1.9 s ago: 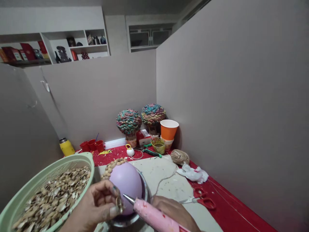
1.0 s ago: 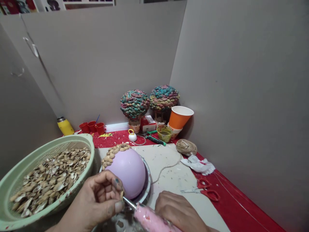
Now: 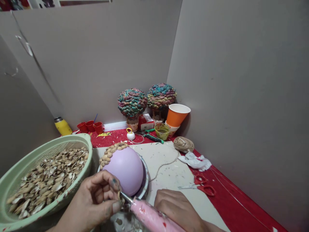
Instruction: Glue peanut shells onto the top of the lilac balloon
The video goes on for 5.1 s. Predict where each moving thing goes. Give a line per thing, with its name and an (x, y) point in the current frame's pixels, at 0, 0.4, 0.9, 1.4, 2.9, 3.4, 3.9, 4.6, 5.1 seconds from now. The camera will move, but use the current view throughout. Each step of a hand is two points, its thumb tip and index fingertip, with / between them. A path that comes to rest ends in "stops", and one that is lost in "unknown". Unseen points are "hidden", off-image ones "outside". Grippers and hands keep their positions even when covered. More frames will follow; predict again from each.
peanut shell half: (120, 197) (121, 196) (120, 195) (118, 193) (117, 188) (118, 194) (118, 199) (121, 195) (119, 193)
left hand: (123, 204)/(116, 192) (121, 204)/(114, 191) (120, 201)/(112, 191) (119, 198)/(111, 188) (116, 191)/(107, 179) (119, 204)/(110, 188) (118, 204)/(109, 190) (116, 199)/(117, 192) (114, 196)/(112, 187)
right hand: (169, 223)/(164, 228) (171, 221)/(164, 228) (169, 219)/(164, 230) (169, 218)/(162, 230) (165, 218)/outside unknown

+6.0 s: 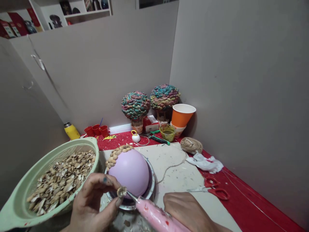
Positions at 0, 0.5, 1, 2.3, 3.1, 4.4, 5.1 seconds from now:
pink hot glue gun: (159, 218) (168, 192) (174, 176) (169, 185) stops
peanut shell half: (122, 191) (118, 191) (90, 174) (111, 163) hidden hidden hidden
lilac balloon with glued peanut shells: (128, 172) (128, 172) (128, 172) (130, 179) stops
left hand: (117, 195)/(111, 185) (115, 192)/(107, 184) (89, 176)/(76, 174) (109, 167)/(110, 170) (118, 164)/(123, 165) (117, 166)/(122, 171) (105, 166)/(110, 159)

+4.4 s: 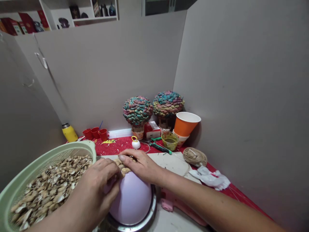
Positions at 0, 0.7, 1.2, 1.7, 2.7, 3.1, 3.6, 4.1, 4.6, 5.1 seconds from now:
lilac balloon with glued peanut shells: (130, 195) (127, 195) (129, 192) (129, 195) (130, 198) (131, 197) (130, 197) (129, 193) (127, 193) (121, 190)
left hand: (115, 178)/(120, 184) (102, 177)/(108, 169) (114, 167)/(118, 157) (115, 173)/(121, 161) (116, 178)/(121, 165) (116, 179)/(120, 165) (115, 176)/(121, 164) (110, 168)/(118, 159) (106, 187)/(111, 163) unknown
right hand: (120, 157)/(118, 163) (122, 157)/(118, 160) (130, 157)/(125, 153) (128, 189)/(124, 188) (138, 200)/(130, 197) (138, 199)/(130, 195) (138, 197)/(130, 194) (127, 179)/(123, 154) (124, 170)/(123, 154) (127, 169)/(125, 152)

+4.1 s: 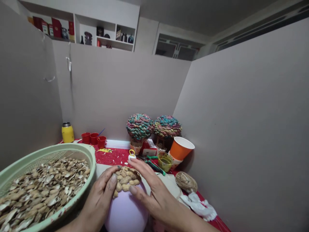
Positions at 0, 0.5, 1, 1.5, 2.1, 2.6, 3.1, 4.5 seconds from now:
pink hot glue gun: (167, 224) (167, 224) (167, 224) (167, 224) (167, 224) (167, 224) (163, 220) outside
lilac balloon with glued peanut shells: (127, 206) (124, 205) (120, 201) stops
left hand: (115, 174)/(119, 167) (112, 192)/(115, 170) unknown
right hand: (131, 188)/(128, 164) (127, 179)/(125, 164) (134, 178)/(129, 162) outside/(161, 214) outside unknown

